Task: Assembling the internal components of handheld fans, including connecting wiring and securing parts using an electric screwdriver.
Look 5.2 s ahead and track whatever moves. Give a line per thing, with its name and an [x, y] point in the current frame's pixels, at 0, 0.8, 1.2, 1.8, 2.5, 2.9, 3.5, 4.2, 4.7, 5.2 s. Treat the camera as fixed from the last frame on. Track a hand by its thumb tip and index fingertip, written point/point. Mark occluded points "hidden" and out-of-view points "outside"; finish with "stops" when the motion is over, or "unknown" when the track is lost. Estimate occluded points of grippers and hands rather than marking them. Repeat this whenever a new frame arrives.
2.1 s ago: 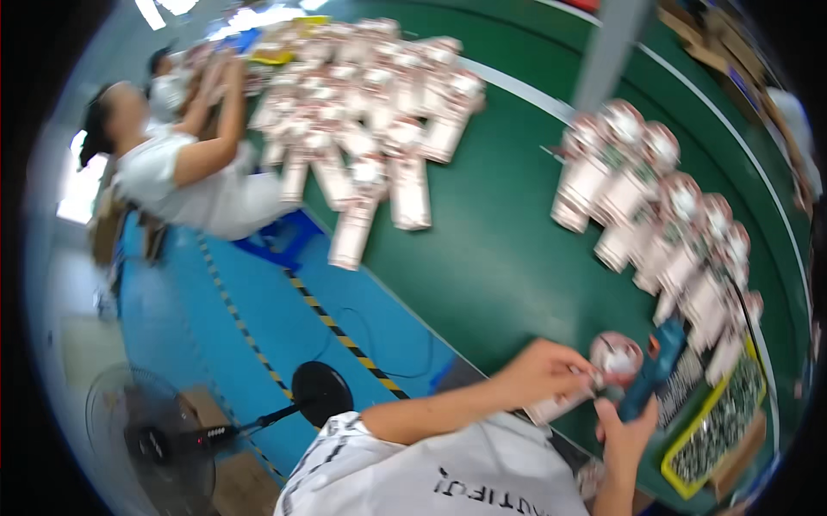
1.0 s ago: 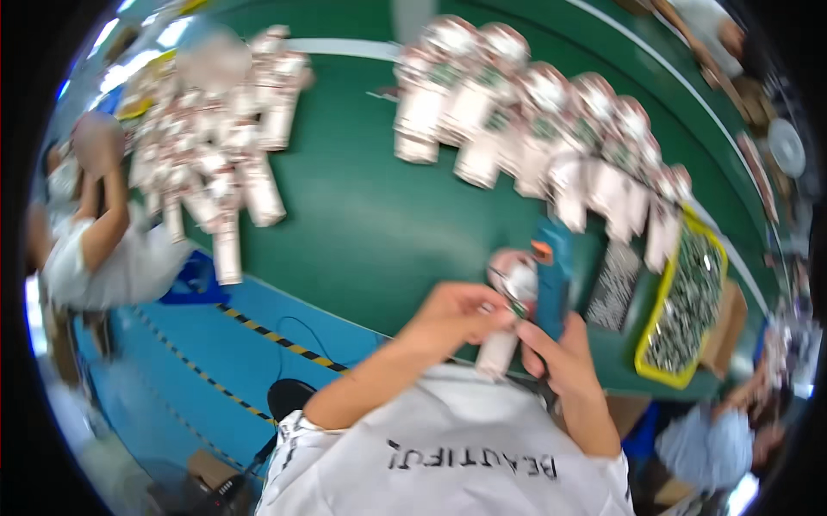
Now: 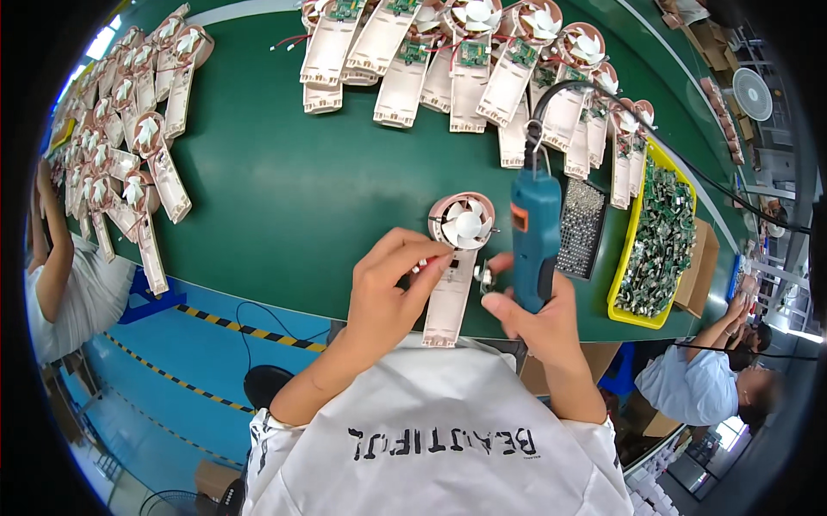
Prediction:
teal electric screwdriver: [534, 239] [513, 235] [493, 224] [488, 222] [507, 221] [630, 326] [618, 274] [625, 276] [621, 274] [610, 338]
pink handheld fan housing: [452, 271] [455, 273] [456, 271] [455, 268] [454, 266] [464, 263] [467, 261] stops
small green circuit board: [485, 276] [459, 271] [459, 271] [457, 269] [460, 270] [469, 267] stops
left hand: [442, 263]/[447, 249] [441, 263]/[443, 251] [440, 266]/[443, 252] [438, 265]/[443, 252] [447, 281]/[455, 256] [454, 281]/[461, 259] [461, 280]/[467, 259] [465, 278]/[465, 264] stops
right hand: [488, 298]/[496, 266] [478, 279]/[498, 263] [467, 270]/[483, 257] [464, 268]/[480, 258] [486, 272]/[503, 257] [651, 395]/[632, 296] [664, 331]/[616, 242] [672, 332]/[626, 243] [669, 335]/[613, 245] [629, 407]/[601, 306]

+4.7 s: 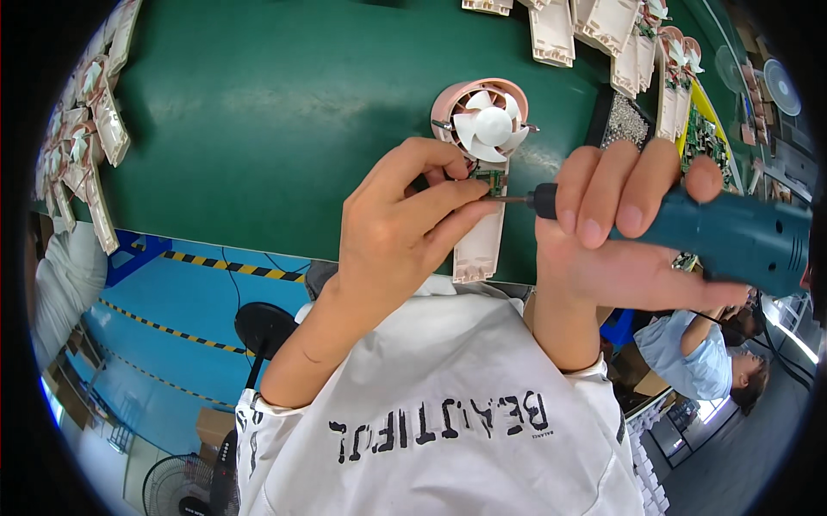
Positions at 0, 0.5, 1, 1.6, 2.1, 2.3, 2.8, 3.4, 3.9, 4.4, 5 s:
teal electric screwdriver: [704, 232] [684, 322] [678, 340] [549, 152] [638, 180] [714, 139] [695, 44] [691, 44] [734, 68] outside [214, 24]
pink handheld fan housing: [481, 181] [483, 181] [481, 181] [470, 176] [556, 180] [659, 118] [655, 24] [662, 35] [661, 49] stops
small green circuit board: [487, 183] [490, 185] [487, 184] [477, 177] [569, 185] [676, 120] [667, 24] [671, 34] hidden hidden hidden
pink handheld fan housing: [106, 114] [106, 114] [106, 114] [106, 114] [106, 114] [106, 114] [106, 114] [106, 114] [106, 114] [136, 78] [182, 64]
pink handheld fan housing: [93, 191] [93, 191] [93, 191] [93, 191] [93, 191] [93, 191] [93, 191] [93, 191] [93, 191] [107, 156] [137, 133]
left hand: [477, 205]/[476, 185] [473, 208]/[474, 183] [475, 209]/[477, 188] [448, 180]/[450, 163] [547, 188]/[555, 169] [668, 108]/[665, 97] [658, 4]/outside [639, 13]/outside [139, 107]/[83, 140] [147, 106]/[97, 120] [159, 132]/[105, 120]
right hand: [735, 326]/[719, 189] [678, 413]/[693, 279] [660, 423]/[677, 279] [499, 199]/[495, 176] [576, 205]/[578, 191] [672, 139]/[667, 138] [661, 26]/[662, 34] [665, 44]/[662, 48] [702, 57]/[697, 61] [158, 49]/outside [177, 97]/[201, 55]

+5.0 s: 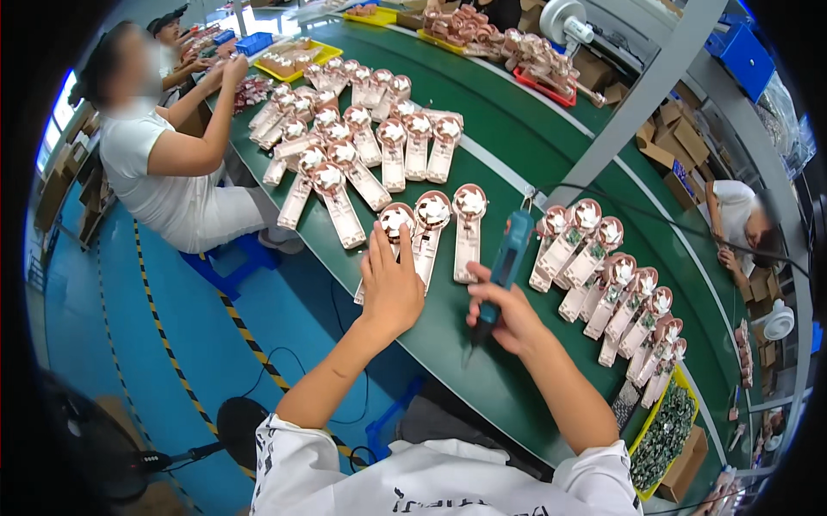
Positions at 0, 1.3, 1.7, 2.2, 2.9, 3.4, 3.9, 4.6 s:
teal electric screwdriver: [504, 271] [558, 399] [550, 392] [536, 373] [578, 406] [608, 426] [673, 424] [676, 417]
pink handheld fan housing: [468, 232] [532, 355] [532, 355] [528, 361] [566, 391] [567, 399] [580, 410] [575, 406]
pink handheld fan housing: [426, 239] [549, 346] stops
pink handheld fan housing: [385, 249] [514, 356] stops
pink handheld fan housing: [443, 147] [445, 139] [459, 178] [466, 255] [498, 291] [490, 295] stops
pink handheld fan housing: [417, 144] [422, 135] [434, 171] [439, 239] [488, 279] [485, 290] stops
pink handheld fan housing: [393, 154] [390, 145] [398, 174] [400, 247] [458, 275] [460, 295] stops
left hand: [416, 276]/[402, 227] [449, 161]/[428, 131] [451, 207]/[440, 171] [452, 288]/[446, 253] [481, 332]/[491, 284] [539, 394]/[564, 380] [550, 409]/[570, 405] [543, 406]/[560, 398]
right hand: [476, 290]/[472, 267] [528, 417]/[530, 387] [522, 409]/[523, 380] [510, 397]/[515, 375] [552, 425]/[552, 394] [593, 445]/[590, 431] [659, 435]/[670, 432] [661, 431]/[671, 429]

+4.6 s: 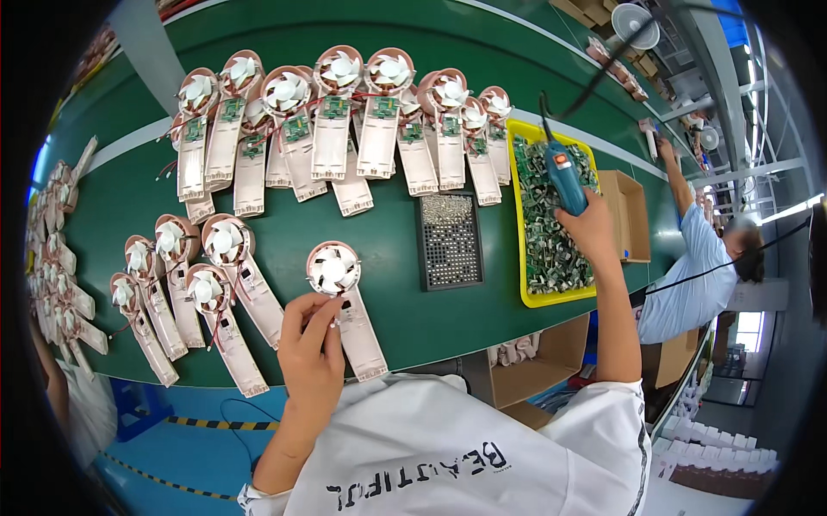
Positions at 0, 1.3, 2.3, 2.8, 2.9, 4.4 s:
teal electric screwdriver: [566, 181] [463, 301] [449, 307] [452, 304] [457, 299] [403, 255]
small green circuit board: hidden [405, 352] [404, 356] [400, 347] [408, 338] [362, 302]
left hand: [331, 324]/[337, 304] [396, 367]/[391, 333] [392, 365]/[349, 342] [388, 361]/[347, 339] [372, 354]/[332, 321] [342, 304]/[336, 295]
right hand: [557, 209]/[571, 197] [410, 365]/[416, 309] [412, 369]/[397, 341] [413, 359]/[398, 332] [416, 351]/[403, 323] [377, 304]/[387, 287]

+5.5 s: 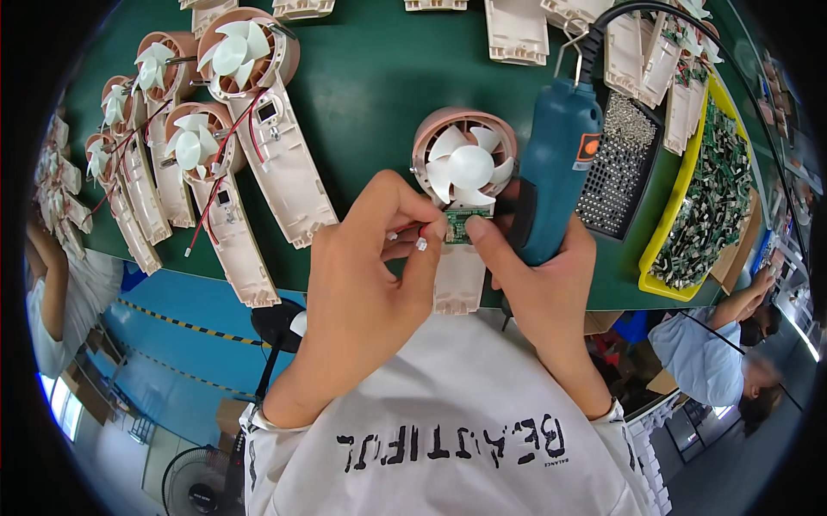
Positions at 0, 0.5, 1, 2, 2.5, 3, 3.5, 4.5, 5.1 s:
teal electric screwdriver: [556, 170] [550, 158] [744, 358] [738, 290] [745, 355] [711, 376] [701, 402] [603, 215] [692, 268]
pink handheld fan housing: [461, 219] [458, 217] [464, 212] [501, 198] [532, 212] [533, 212] [534, 212] [520, 261] [513, 237]
small green circuit board: [463, 226] [455, 221] [470, 211] [497, 196] [533, 208] [536, 208] [541, 206] [509, 254] [502, 226]
left hand: [429, 229]/[423, 218] [437, 235]/[452, 204] [453, 231]/[465, 196] [478, 217]/[489, 184] [508, 223]/[523, 190] [515, 225]/[529, 192] [517, 222]/[532, 190] [486, 272]/[501, 240] [488, 247]/[495, 199]
right hand: [475, 222]/[498, 195] [472, 208]/[504, 194] [722, 448]/[790, 312] [719, 363]/[730, 228] [719, 419]/[752, 300] [681, 440]/[704, 318] [665, 454]/[697, 336] [530, 272]/[536, 244] [666, 277]/[660, 271]

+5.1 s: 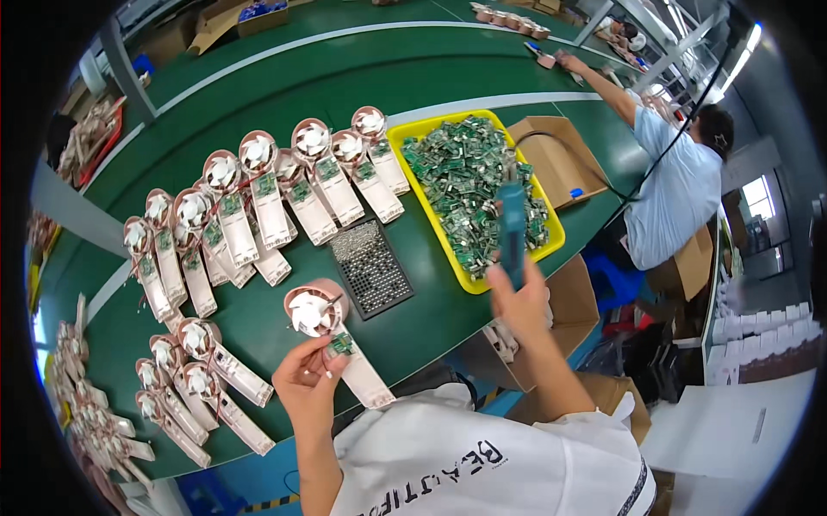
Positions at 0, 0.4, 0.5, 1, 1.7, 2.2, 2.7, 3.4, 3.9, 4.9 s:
teal electric screwdriver: [512, 235] [549, 176] [543, 178] [447, 256] [438, 267] [438, 267] [438, 267] [438, 267] [438, 267] hidden
pink handheld fan housing: [327, 170] [327, 170] [327, 170] [327, 170] [336, 169] [340, 118] [283, 48] [249, 73] [229, 62] [229, 62]
pink handheld fan housing: [340, 344] [334, 337] [330, 341] [326, 334] [278, 289] [250, 129] [224, 82] [232, 84] [210, 71] [210, 71]
small green circuit board: [341, 344] [335, 337] [331, 341] [326, 334] [276, 288] [249, 124] [223, 77] [232, 81] hidden hidden
left hand: [344, 358]/[326, 336] [338, 354]/[321, 330] [333, 356]/[316, 333] [329, 349]/[314, 324] [276, 301]/[264, 278] [246, 134]/[244, 120] [219, 83]/[221, 72] [230, 81]/[231, 76] [212, 82]/[207, 78] [174, 226]/[168, 218]
right hand: [490, 266]/[494, 265] [546, 198]/[561, 193] [538, 203]/[548, 201] [447, 286]/[466, 264] [337, 181]/[329, 158] [342, 99]/[348, 106] [280, 33]/[286, 35] [245, 69]/[257, 54] [267, 57]/[269, 58] [251, 189]/[253, 183]

